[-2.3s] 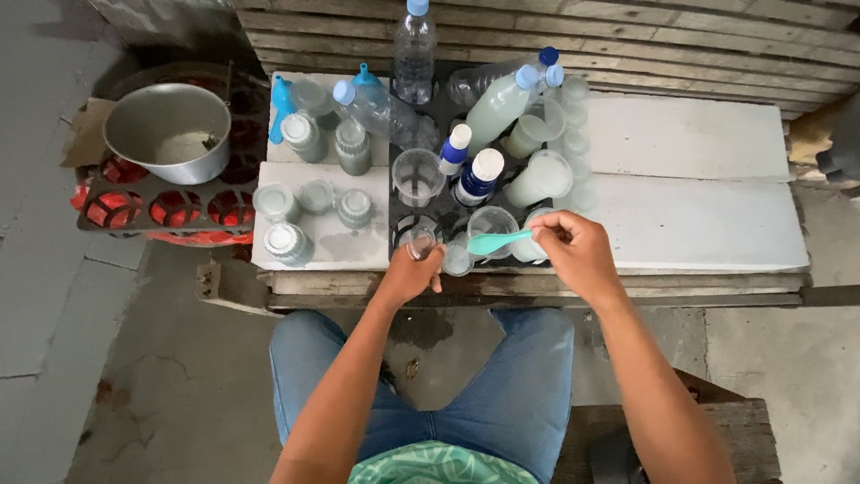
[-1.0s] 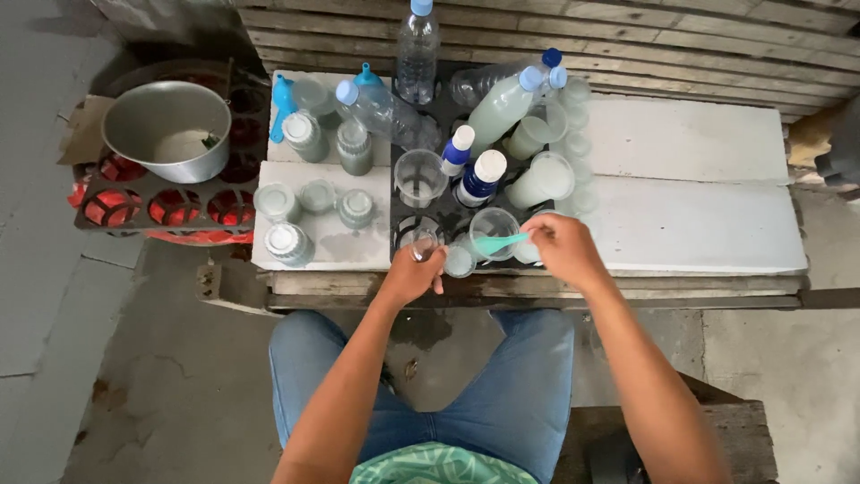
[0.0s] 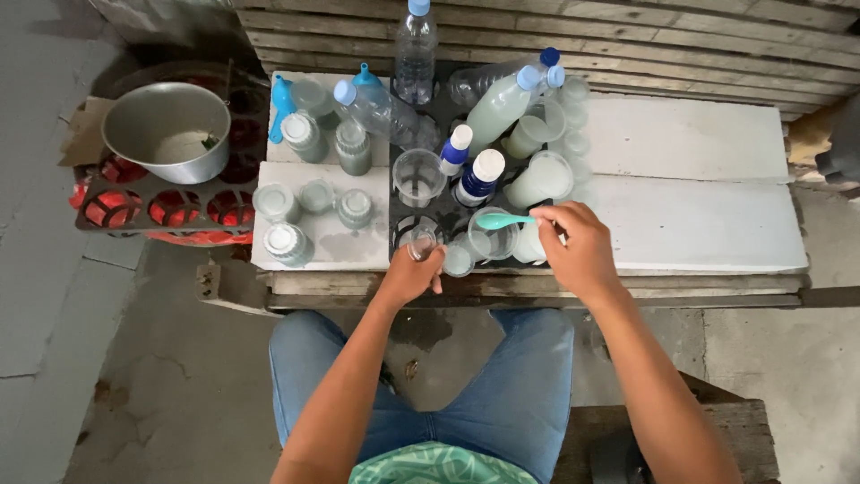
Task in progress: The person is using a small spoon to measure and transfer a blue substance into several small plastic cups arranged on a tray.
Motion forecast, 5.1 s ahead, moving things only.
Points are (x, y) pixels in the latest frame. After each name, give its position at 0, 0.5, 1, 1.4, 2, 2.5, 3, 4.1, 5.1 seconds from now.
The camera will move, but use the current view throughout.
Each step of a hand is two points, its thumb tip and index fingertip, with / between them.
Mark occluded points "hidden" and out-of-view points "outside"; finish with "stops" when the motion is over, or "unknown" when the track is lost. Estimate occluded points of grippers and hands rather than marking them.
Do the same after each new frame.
small turquoise plastic spoon: (507, 219) (489, 241) (506, 238) (503, 241) (500, 226) (492, 246) (511, 240) (489, 229) (507, 241)
left hand: (441, 250)/(441, 272) (439, 250)/(438, 252) (440, 252)/(444, 261) stops
right hand: (542, 222)/(532, 214) (502, 238)/(491, 237) (546, 233)/(534, 228) (542, 239)/(536, 227) (518, 231)/(508, 227) (503, 243)/(493, 242) (549, 236)/(540, 233) (505, 231)/(503, 237) (550, 237)/(541, 230)

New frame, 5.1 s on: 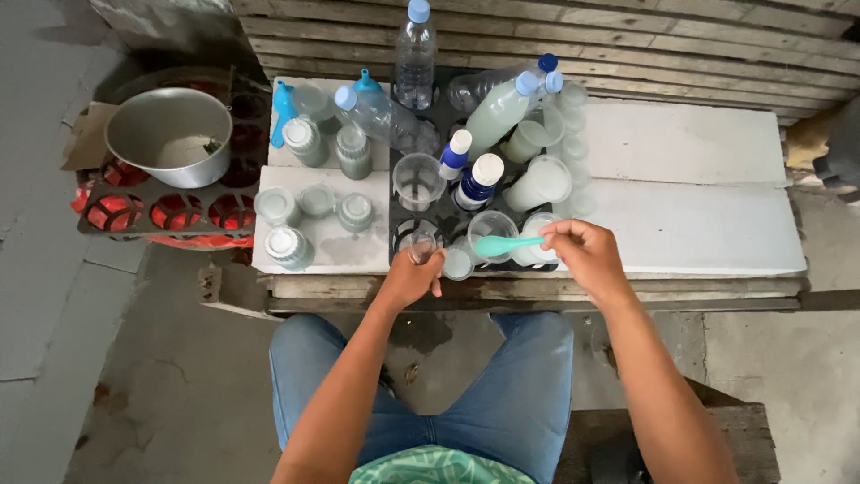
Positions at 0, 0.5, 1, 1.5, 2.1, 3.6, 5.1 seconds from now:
small turquoise plastic spoon: (505, 245) (511, 226) (485, 243) (502, 246) (494, 246) (510, 243) (497, 245)
right hand: (547, 240)/(538, 234) (541, 231)/(533, 223) (499, 242)/(491, 241) (531, 243)/(520, 237) (531, 244)/(524, 235) (549, 239)/(540, 233) (522, 240)/(512, 235)

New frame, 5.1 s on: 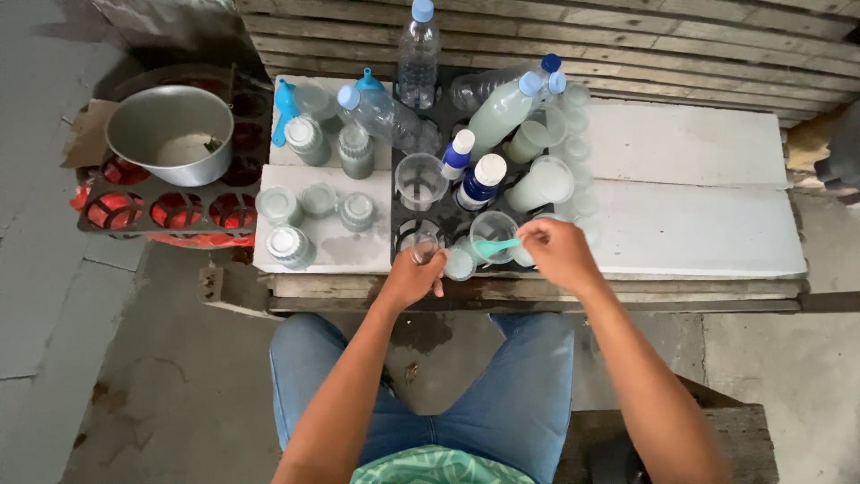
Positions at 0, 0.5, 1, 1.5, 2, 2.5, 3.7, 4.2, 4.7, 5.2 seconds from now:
small turquoise plastic spoon: (500, 246) (506, 241) (506, 245) (513, 229) (493, 245) (506, 245) (494, 241) (502, 244) (507, 247) (504, 236)
right hand: (526, 241)/(515, 235) (544, 239)/(536, 232) (547, 241)/(539, 233) (536, 232)/(530, 226) (507, 245)/(507, 254) (543, 240)/(532, 236) (512, 244)/(503, 240) (534, 241)/(520, 238) (551, 239)/(540, 233) (539, 238)/(528, 230)

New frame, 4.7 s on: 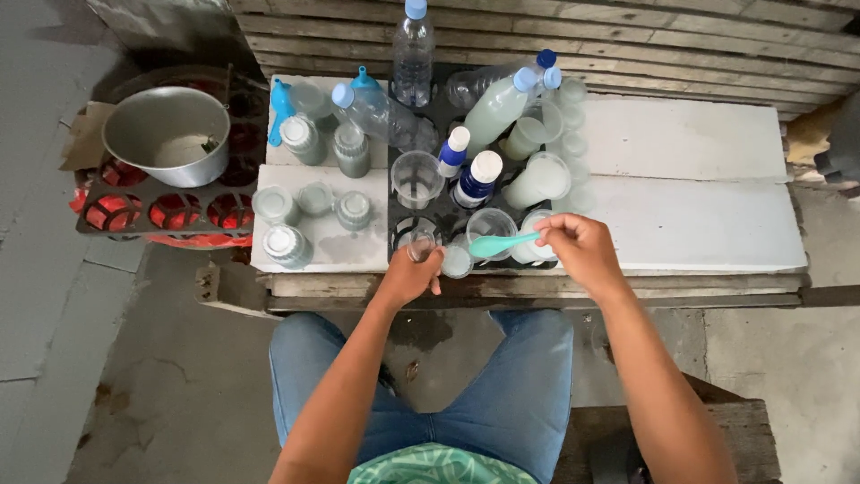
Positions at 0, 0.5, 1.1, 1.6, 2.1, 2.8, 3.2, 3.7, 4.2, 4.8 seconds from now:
small turquoise plastic spoon: (503, 243) (499, 232) (486, 236) (493, 241) (505, 241) (500, 227) (485, 241) (497, 239) (497, 247) (491, 231)
left hand: (441, 251)/(441, 272) (439, 252)/(438, 274) (437, 253)/(442, 260) (434, 257)/(438, 255) (436, 257)/(442, 262) (435, 258)/(441, 258) (435, 257)/(443, 263) (434, 258)/(438, 255) (434, 258)/(441, 261) (435, 258)/(434, 250)
right hand: (546, 235)/(535, 229) (533, 234)/(523, 226) (502, 236)/(495, 235) (522, 230)/(509, 227) (544, 234)/(535, 231) (524, 229)/(514, 223) (499, 238)/(491, 239) (532, 231)/(521, 227) (533, 241)/(524, 233) (512, 232)/(501, 230)

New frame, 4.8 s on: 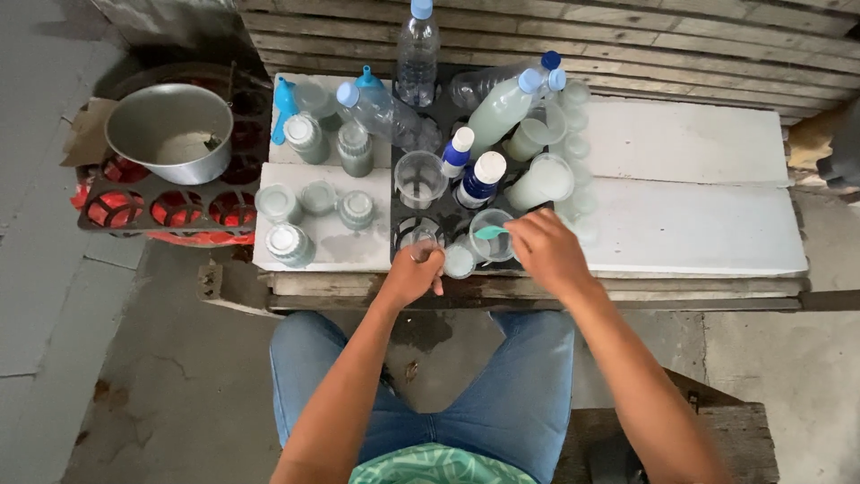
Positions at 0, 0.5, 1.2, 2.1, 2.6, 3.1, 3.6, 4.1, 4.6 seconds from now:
small turquoise plastic spoon: (496, 231) (496, 247) (507, 245) (491, 240) (502, 242) (495, 248) (503, 228) (493, 247) (515, 241)
left hand: (439, 257)/(437, 249) (440, 256)/(447, 267) (442, 257)/(445, 260) (439, 256)/(440, 251) (443, 255)/(447, 267) (441, 256)/(446, 266) (440, 256)/(445, 263) stops
right hand: (517, 232)/(506, 230) (511, 244)/(501, 241) (547, 242)/(539, 235) (504, 242)/(495, 240) (536, 240)/(526, 235) (534, 249)/(526, 238) (522, 231)/(513, 226) (505, 241)/(496, 239) (556, 236)/(548, 228)

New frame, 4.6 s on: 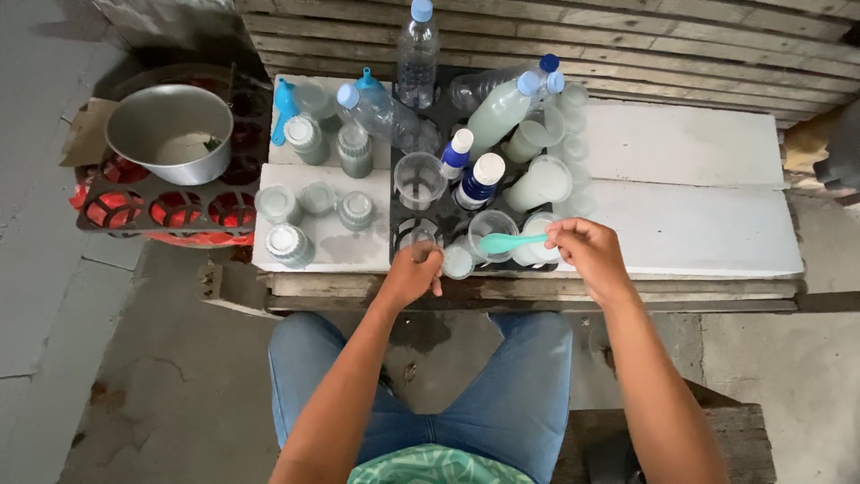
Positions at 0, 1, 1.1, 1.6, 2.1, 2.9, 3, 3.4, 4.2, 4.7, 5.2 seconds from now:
small turquoise plastic spoon: (512, 242) (487, 236) (485, 240) (496, 242) (502, 244) (484, 238) (490, 246) (496, 244) (492, 241) (489, 246) (502, 239)
right hand: (552, 237)/(545, 229) (503, 237)/(495, 237) (501, 240)/(493, 242) (526, 236)/(515, 232) (539, 241)/(530, 234) (499, 241)/(491, 238) (502, 242)/(495, 241) (523, 237)/(512, 234) (524, 245)/(511, 238) (506, 245)/(500, 246) (540, 239)/(528, 232)

